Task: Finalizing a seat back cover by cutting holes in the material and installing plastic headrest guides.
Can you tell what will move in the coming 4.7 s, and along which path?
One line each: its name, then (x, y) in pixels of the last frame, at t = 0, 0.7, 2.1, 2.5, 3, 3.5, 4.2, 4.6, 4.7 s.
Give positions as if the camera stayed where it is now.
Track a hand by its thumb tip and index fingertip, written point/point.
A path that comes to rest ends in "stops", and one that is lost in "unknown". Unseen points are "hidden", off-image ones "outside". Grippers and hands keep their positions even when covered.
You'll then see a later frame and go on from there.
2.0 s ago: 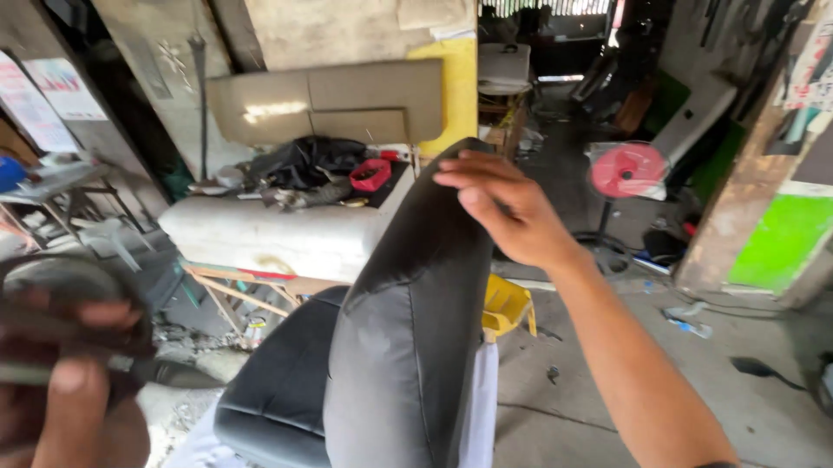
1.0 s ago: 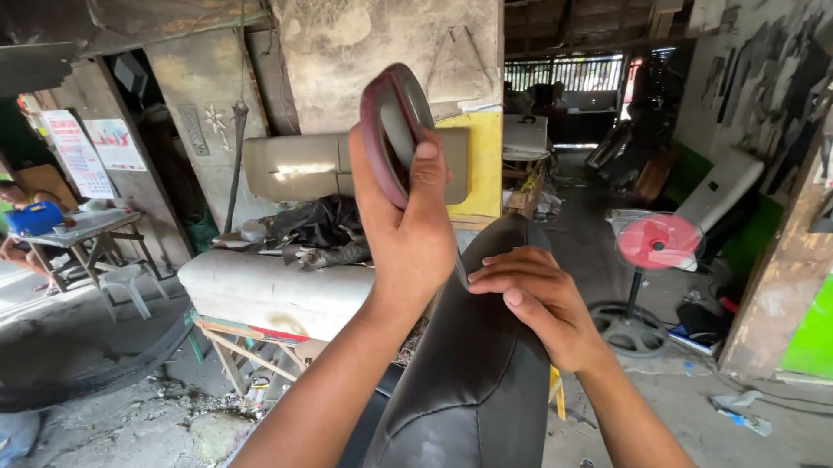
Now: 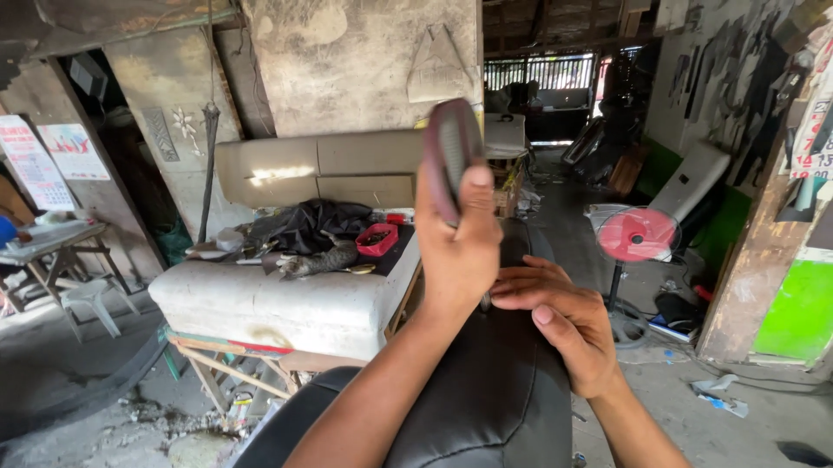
scissors with maroon handles: (462, 202) (450, 216) (493, 147) (475, 153) (477, 149) (446, 159) (448, 159) (471, 162) (473, 163)
left hand: (483, 170)/(463, 122) (490, 216)/(448, 192) (506, 164)/(491, 148) (489, 162)/(480, 147) (492, 160)/(484, 146) (463, 160)/(453, 144) (465, 164)/(456, 155) (486, 182)/(482, 169) (489, 183)/(486, 169)
right hand: (537, 309)/(497, 304) (520, 239)/(499, 236) (541, 231)/(512, 232) (541, 232)/(510, 229) (531, 234)/(505, 234) (525, 236)/(496, 238) (525, 235)/(499, 233) (530, 235)/(507, 229) (532, 237)/(509, 231)

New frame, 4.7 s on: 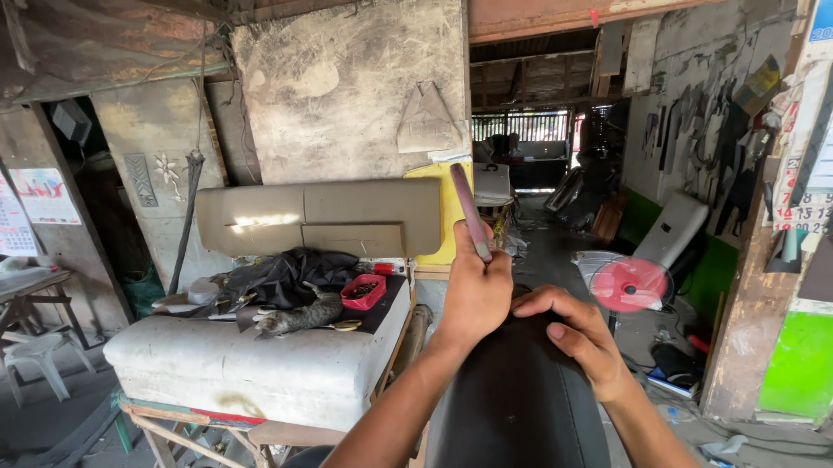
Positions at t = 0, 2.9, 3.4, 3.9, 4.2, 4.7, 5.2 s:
black leather car seat backrest: (521, 403) outside outside outside outside stops
right hand: (551, 327)/(521, 315) outside outside outside outside outside outside

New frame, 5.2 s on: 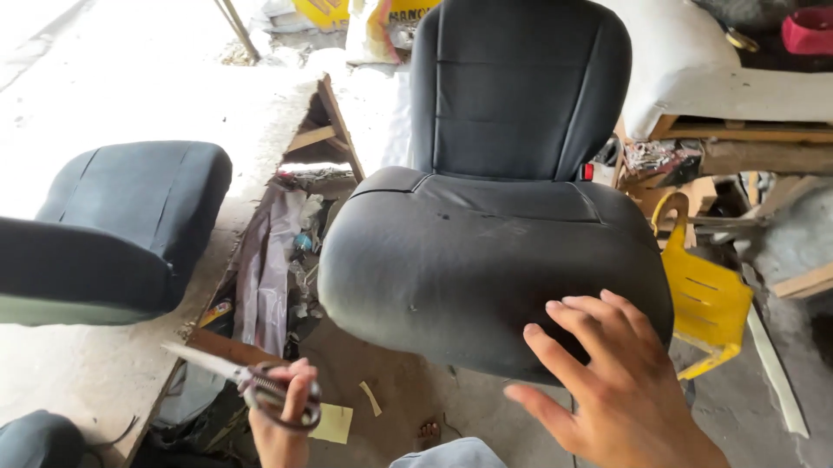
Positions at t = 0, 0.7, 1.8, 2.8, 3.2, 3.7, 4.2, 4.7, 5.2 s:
scissors with maroon handles: (247, 378) (306, 324) (343, 245) (354, 245) (331, 301) (339, 354) (368, 384) (402, 416) (443, 414)
left hand: (304, 374)/(296, 371) (342, 335)/(317, 325) (306, 209)/(330, 200) (323, 207)/(340, 191) (298, 286)/(287, 276) (292, 354)/(288, 364) (345, 398)/(325, 413) (373, 441)/(374, 449) (431, 431)/outside
right hand: (509, 385)/(530, 333) (415, 315)/(418, 271) (417, 304)/(411, 271) (430, 304)/(418, 270) (433, 305)/(417, 279) (434, 298)/(418, 277) (423, 293)/(420, 289) (412, 311)/(420, 306) (407, 311)/(411, 312)

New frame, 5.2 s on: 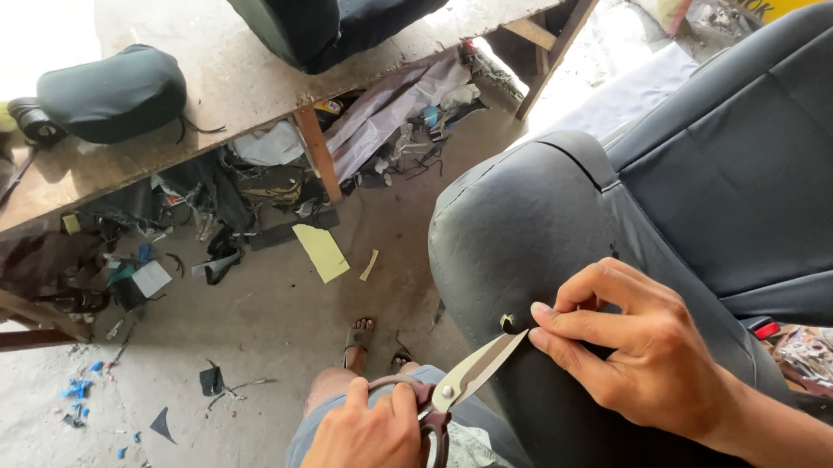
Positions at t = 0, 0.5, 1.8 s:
scissors with maroon handles: (440, 399) (462, 414) (419, 392)
left hand: (418, 400)/(392, 426) (438, 440)/(423, 434) outside
right hand: (532, 326)/(534, 330) (530, 336)/(530, 324) (512, 303)/(515, 307)

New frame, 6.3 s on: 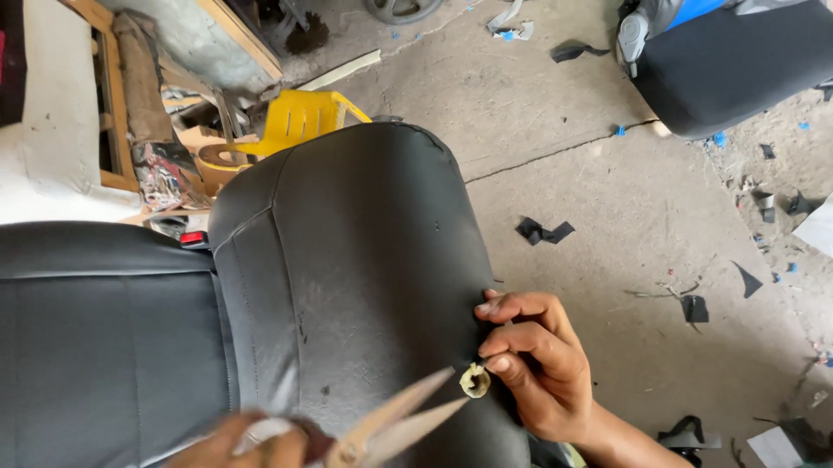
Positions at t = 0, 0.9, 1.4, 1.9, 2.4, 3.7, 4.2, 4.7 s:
scissors with maroon handles: (345, 451) (358, 426) (165, 390) (200, 381) (187, 392) (293, 426) stops
left hand: (291, 436)/(300, 433) (310, 364)/(296, 387) (195, 408)/(183, 416) (218, 390)/(193, 402) (217, 366)/(195, 355) (497, 348)/(497, 291) (495, 340)/(472, 282) (484, 340)/(464, 296)
right hand: (500, 357)/(483, 350) (535, 333)/(518, 333) (560, 282)/(566, 282) (562, 316)/(530, 276) (473, 404)/(481, 283) (525, 390)/(509, 270) (494, 332)/(467, 265) (473, 334)/(467, 265)

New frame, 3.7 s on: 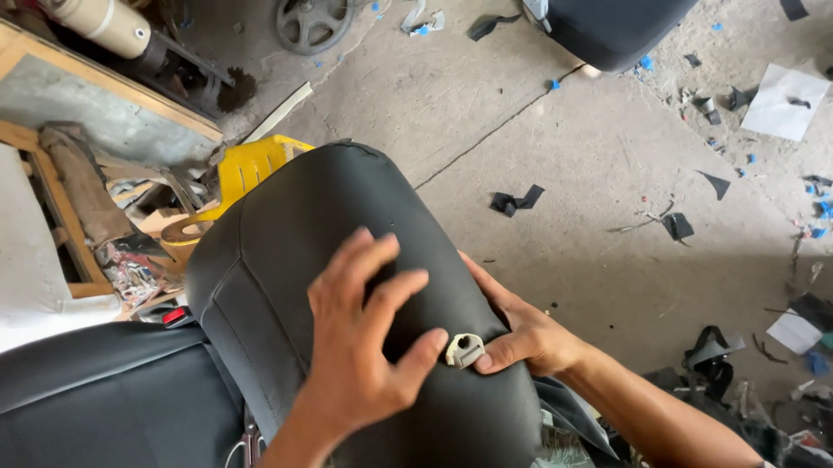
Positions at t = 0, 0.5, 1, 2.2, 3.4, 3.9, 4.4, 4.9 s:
scissors with maroon handles: (249, 439) (249, 439) (249, 439) (249, 439) (232, 452) (189, 438) outside outside
left hand: (440, 331)/(424, 278) (436, 324)/(402, 277) (426, 327)/(397, 292) (378, 418)/(393, 399) (237, 423)/(228, 424) (183, 427)/(159, 425) outside/(288, 460) outside
right hand: (482, 360)/(451, 254) (436, 317)/(407, 261) (421, 325)/(409, 261) (437, 368)/(409, 262) (400, 415)/(377, 345) (399, 423)/(373, 340) (425, 467)/(368, 344) (436, 461)/(336, 393)

